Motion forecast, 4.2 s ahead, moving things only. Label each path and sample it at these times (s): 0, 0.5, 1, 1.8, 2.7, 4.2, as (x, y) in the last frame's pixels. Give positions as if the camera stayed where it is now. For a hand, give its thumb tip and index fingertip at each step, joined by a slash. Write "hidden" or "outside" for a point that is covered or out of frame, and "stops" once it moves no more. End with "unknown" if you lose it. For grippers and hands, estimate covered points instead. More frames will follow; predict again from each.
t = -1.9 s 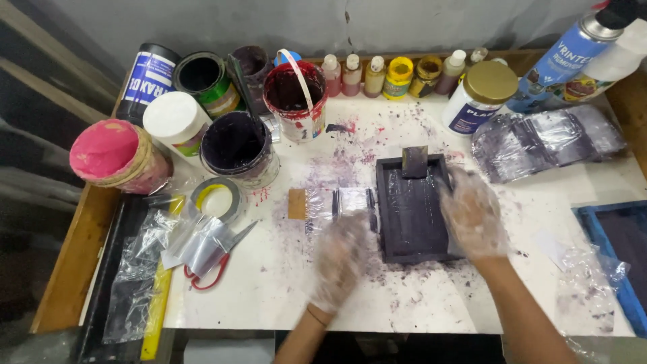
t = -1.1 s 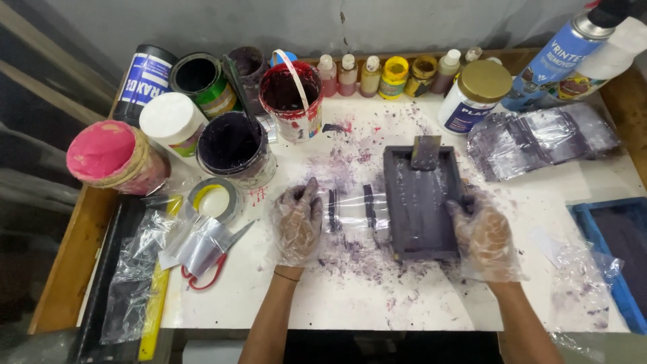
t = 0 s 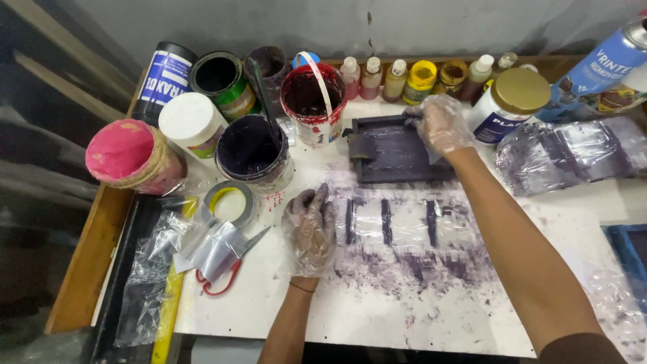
clear plastic strip with dark stripes: (402, 222) (402, 222) (409, 229) (425, 246) outside outside
left hand: (328, 205)/(325, 186) (322, 206)/(320, 189) (325, 207)/(324, 201) (332, 207)/(321, 178) (541, 160)/(532, 152) (516, 159)/(556, 126)
right hand: (413, 125)/(421, 116) (453, 192)/(448, 175) (460, 217)/(462, 201) (475, 225)/(483, 191) outside outside

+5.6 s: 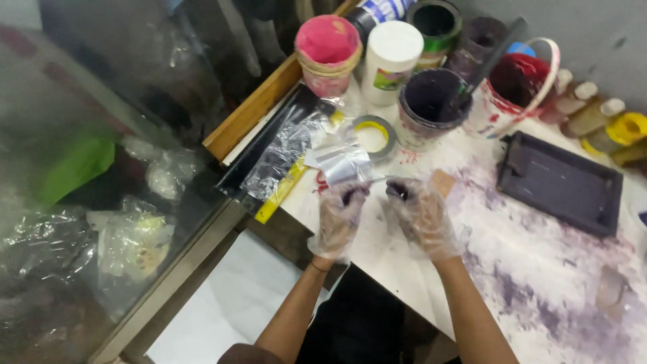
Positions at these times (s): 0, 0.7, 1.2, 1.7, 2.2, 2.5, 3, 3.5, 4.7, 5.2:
clear plastic strip: hidden (337, 169) (356, 170) (439, 213) (459, 244) (468, 250) (487, 279) (463, 272) (492, 265) (498, 264)
left hand: (362, 190)/(371, 184) (336, 201)/(344, 196) (337, 200)/(341, 191) (410, 218)/(406, 187) (450, 224)/(466, 201) (482, 235)/(484, 229) (500, 261)/(545, 238) (501, 250)/(532, 225) (471, 250)/(508, 225) (447, 211)/(469, 219)
right hand: (385, 195)/(386, 184) (344, 131)/(348, 125) (377, 146)/(379, 145) (492, 221)/(497, 223) (519, 263)/(527, 263) (527, 277)/(539, 274) (597, 267)/(543, 254) (514, 289)/(514, 275) (561, 296)/(566, 291) (610, 307)/(613, 297)

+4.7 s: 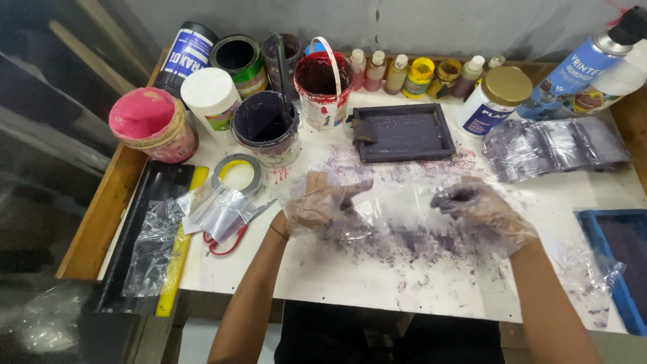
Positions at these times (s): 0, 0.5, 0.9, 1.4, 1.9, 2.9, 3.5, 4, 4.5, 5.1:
small dark screen-printing frame: (402, 132) (402, 132) (402, 132) (402, 132) (402, 132) (402, 130) (382, 165) (363, 190) (359, 191) (356, 193)
small ink-stained squeegee: (365, 131) (365, 131) (365, 131) (365, 131) (365, 131) (365, 131) (357, 132) (360, 148) stops
clear plastic strip: (392, 210) (400, 206) (392, 199) (389, 200) (392, 202) (392, 194) (378, 207) (409, 199) stops
left hand: (349, 215)/(367, 178) (321, 191)/(344, 187) (313, 178)/(302, 188) (320, 179)/(317, 175) (337, 185)/(330, 177) (322, 175)/(322, 153) (309, 172)/(310, 155) (304, 171)/(305, 156) (304, 172)/(306, 157) (327, 176)/(324, 150)
right hand: (431, 211)/(435, 205) (468, 199)/(469, 190) (457, 199)/(461, 193) (455, 197)/(464, 189) (456, 196)/(465, 192) (444, 142)/(450, 140) (407, 201)/(387, 195) (374, 249)/(344, 226) (367, 251)/(339, 228) (348, 241)/(340, 219)

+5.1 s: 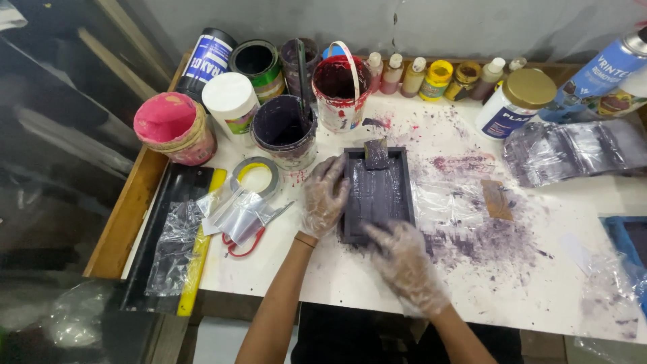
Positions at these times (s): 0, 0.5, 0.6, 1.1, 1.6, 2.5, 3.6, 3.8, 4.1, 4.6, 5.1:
small dark screen-printing frame: (377, 196) (379, 193) (380, 193) (378, 191) (378, 192) (381, 194) (391, 197) (382, 197) (353, 208) (413, 208) (429, 206)
small ink-stained squeegee: (376, 155) (375, 155) (377, 156) (372, 159) (374, 179) (373, 162) (383, 157) (376, 156) (350, 163) (406, 164) (421, 165)
left hand: (348, 179)/(345, 153) (353, 187)/(355, 159) (353, 187)/(354, 159) (352, 189)/(353, 161) (352, 188)/(353, 161) (352, 190)/(353, 162) (358, 195)/(351, 176) (352, 205)/(339, 184) (325, 219)/(311, 197) (380, 214)/(372, 217) (398, 216)/(384, 201)
right hand: (369, 245)/(360, 222) (385, 154)/(375, 140) (380, 154)/(374, 146) (379, 162)/(374, 151) (389, 187)/(378, 185) (378, 167)/(370, 153) (476, 232)/(473, 200) stops

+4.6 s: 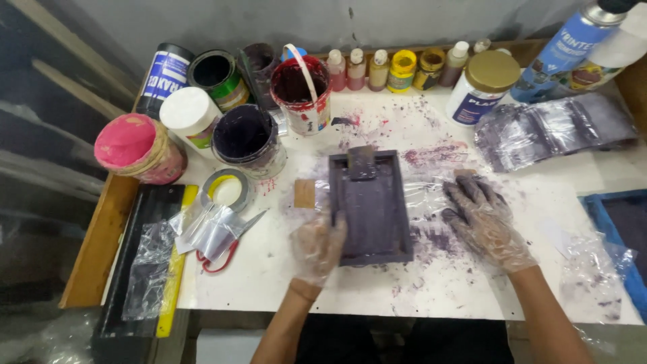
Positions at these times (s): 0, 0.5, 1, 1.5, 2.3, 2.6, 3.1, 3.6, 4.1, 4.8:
small dark screen-printing frame: (370, 207) (389, 203) (392, 203) (390, 202) stops
small ink-stained squeegee: (362, 163) (382, 160) (381, 162) (381, 162) (383, 162) (394, 164) (386, 156) (387, 202) (390, 238) (381, 161)
left hand: (341, 215)/(335, 220) (364, 214)/(350, 200) (367, 209)/(352, 207) (386, 254)/(363, 211) (379, 256)/(362, 214) (378, 258)/(362, 215) (378, 260)/(364, 217) (376, 261)/(364, 217) (381, 258)/(363, 217) (353, 236)/(343, 204)
right hand: (445, 218)/(447, 188) (444, 220)/(446, 189) (443, 218)/(446, 190) (453, 212)/(446, 185) (389, 155)/(378, 154) (399, 161)/(398, 170) (382, 152)/(386, 162) (403, 207)/(388, 199) (396, 225)/(390, 225) (416, 200)/(432, 195)

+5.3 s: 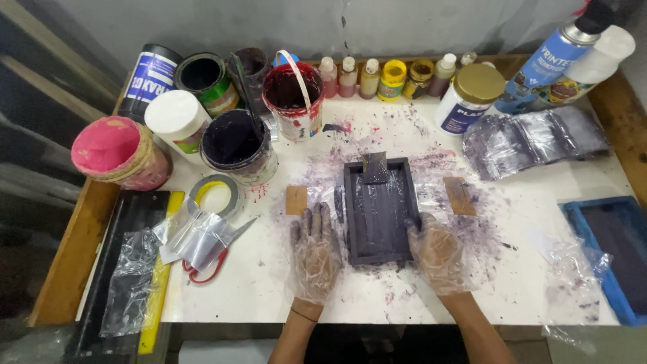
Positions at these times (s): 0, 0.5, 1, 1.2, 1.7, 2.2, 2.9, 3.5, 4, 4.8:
small dark screen-printing frame: (381, 210) (391, 210) (443, 204) (424, 210) stops
small ink-stained squeegee: (375, 168) (383, 165) (440, 158) (416, 167) (411, 168) (411, 168) (412, 168) (414, 174) (414, 201) (416, 185)
left hand: (335, 244)/(327, 207) (333, 256)/(324, 211) (322, 230)/(318, 207) (319, 230)/(316, 209) (318, 232)/(315, 210) (342, 235)/(334, 211) (424, 300)/(436, 267) (416, 305)/(433, 275) stops
right hand: (408, 232)/(416, 223) (421, 230)/(427, 217) (471, 221)/(482, 216) (452, 224)/(471, 202) (447, 224)/(459, 222) (456, 220)/(465, 208) (422, 165)/(408, 152) (413, 172)/(421, 172) (439, 209)/(413, 196) (431, 188)/(424, 177)

